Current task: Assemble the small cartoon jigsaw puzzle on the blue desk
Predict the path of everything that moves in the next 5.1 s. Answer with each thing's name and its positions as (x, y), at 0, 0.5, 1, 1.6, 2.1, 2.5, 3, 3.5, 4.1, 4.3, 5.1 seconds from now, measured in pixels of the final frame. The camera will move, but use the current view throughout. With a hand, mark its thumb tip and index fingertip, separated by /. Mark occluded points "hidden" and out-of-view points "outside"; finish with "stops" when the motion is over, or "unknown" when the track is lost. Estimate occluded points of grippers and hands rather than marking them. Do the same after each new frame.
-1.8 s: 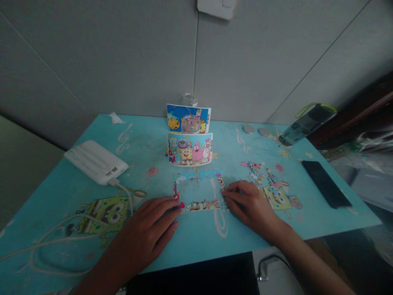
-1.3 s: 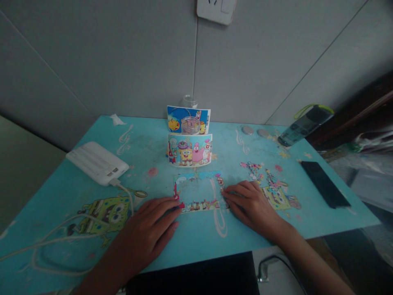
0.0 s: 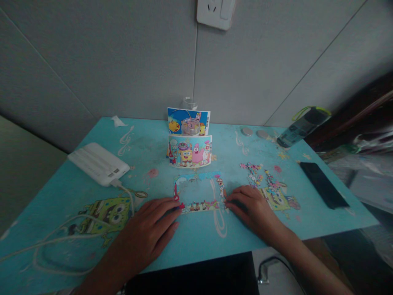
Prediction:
small jigsaw piece: hidden hidden hidden hidden hidden (237, 196) (236, 195) (236, 197) (224, 199) stops
right hand: (230, 205)/(227, 202) (229, 207)/(228, 202) (230, 205)/(227, 201) (232, 205)/(224, 200) (222, 215)/(215, 212) (252, 196)/(248, 192) (241, 199)/(235, 193) (242, 199)/(239, 197) (230, 203)/(222, 199) (224, 203)/(220, 198) (232, 206)/(225, 202)

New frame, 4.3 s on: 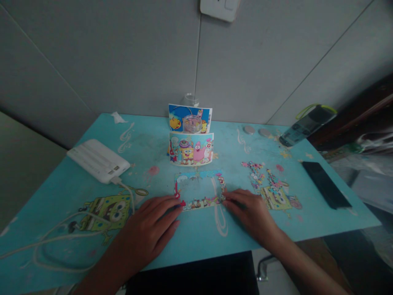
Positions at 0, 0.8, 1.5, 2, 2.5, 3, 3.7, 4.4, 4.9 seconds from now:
left hand: (174, 222)/(185, 208) (173, 222)/(186, 208) (174, 222)/(186, 209) (174, 221)/(186, 209) (174, 222)/(185, 208) (174, 221)/(184, 208) (164, 202)/(174, 188) (176, 197)/(182, 182) (176, 197)/(182, 182)
right hand: (225, 202)/(221, 197) (233, 205)/(226, 201) (230, 211)/(221, 203) (232, 206)/(223, 194) (228, 202)/(222, 189) (222, 196)/(216, 181) (225, 194)/(219, 179) stops

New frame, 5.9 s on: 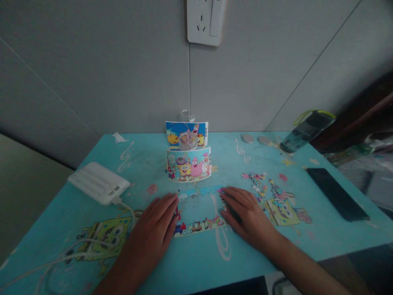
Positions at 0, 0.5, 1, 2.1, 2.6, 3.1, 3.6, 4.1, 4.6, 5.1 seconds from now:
left hand: (177, 219)/(182, 201) (176, 225)/(180, 201) (177, 223)/(181, 200) (177, 226)/(181, 204) (178, 224)/(182, 204) (184, 220)/(184, 205) (183, 219)/(183, 205) (182, 219)/(182, 206) (178, 214)/(183, 209) (169, 221)/(180, 216)
right hand: (226, 212)/(219, 194) (229, 213)/(220, 197) (228, 213)/(220, 196) (229, 217)/(221, 201) (228, 219)/(218, 202) (228, 217)/(218, 203) (228, 218)/(217, 204) (225, 222)/(217, 208) (251, 181)/(251, 172) (243, 175)/(247, 170)

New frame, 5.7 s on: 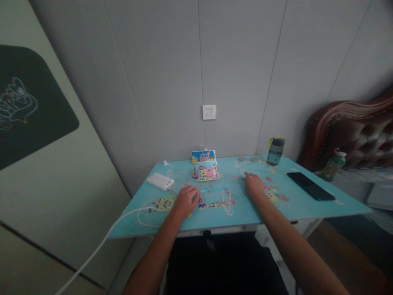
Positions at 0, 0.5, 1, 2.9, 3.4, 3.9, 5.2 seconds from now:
left hand: (202, 197)/(201, 191) (201, 196)/(200, 190) (200, 195)/(198, 187) (265, 212)/(269, 208) (234, 176)/(237, 172) (229, 192)/(234, 196) (203, 207)/(206, 202)

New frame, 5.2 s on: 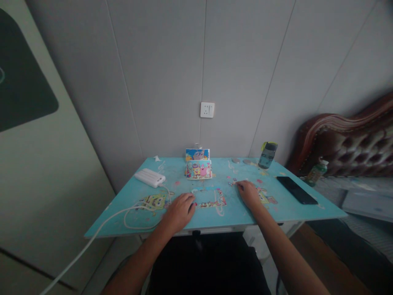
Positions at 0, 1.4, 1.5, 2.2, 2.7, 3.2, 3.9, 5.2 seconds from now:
left hand: (194, 204)/(198, 199) (186, 222)/(182, 239) (182, 223)/(182, 242) (170, 218)/(167, 218) (171, 219)/(166, 220) (169, 219)/(169, 221) (170, 224)/(172, 235) (192, 203)/(196, 196)
right hand: (236, 187)/(238, 183) (284, 209)/(282, 229) (283, 210)/(281, 230) (281, 212)/(289, 232) (282, 212)/(289, 232) unknown

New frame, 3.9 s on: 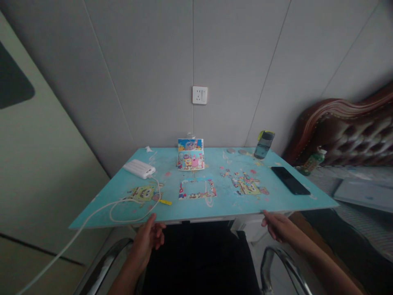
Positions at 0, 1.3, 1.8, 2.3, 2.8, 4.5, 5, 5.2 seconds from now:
left hand: (158, 215)/(161, 225) (182, 194)/(187, 187) (182, 193)/(186, 191) (180, 192)/(185, 187) (183, 193)/(186, 187) (207, 174)/(207, 169) (210, 180)/(211, 174) unknown
right hand: (263, 210)/(262, 223) (212, 175)/(209, 171) (210, 178)/(207, 173) (210, 179)/(209, 172) (212, 180)/(209, 173) (215, 174)/(212, 172) (216, 173)/(214, 174) (215, 176)/(212, 176)

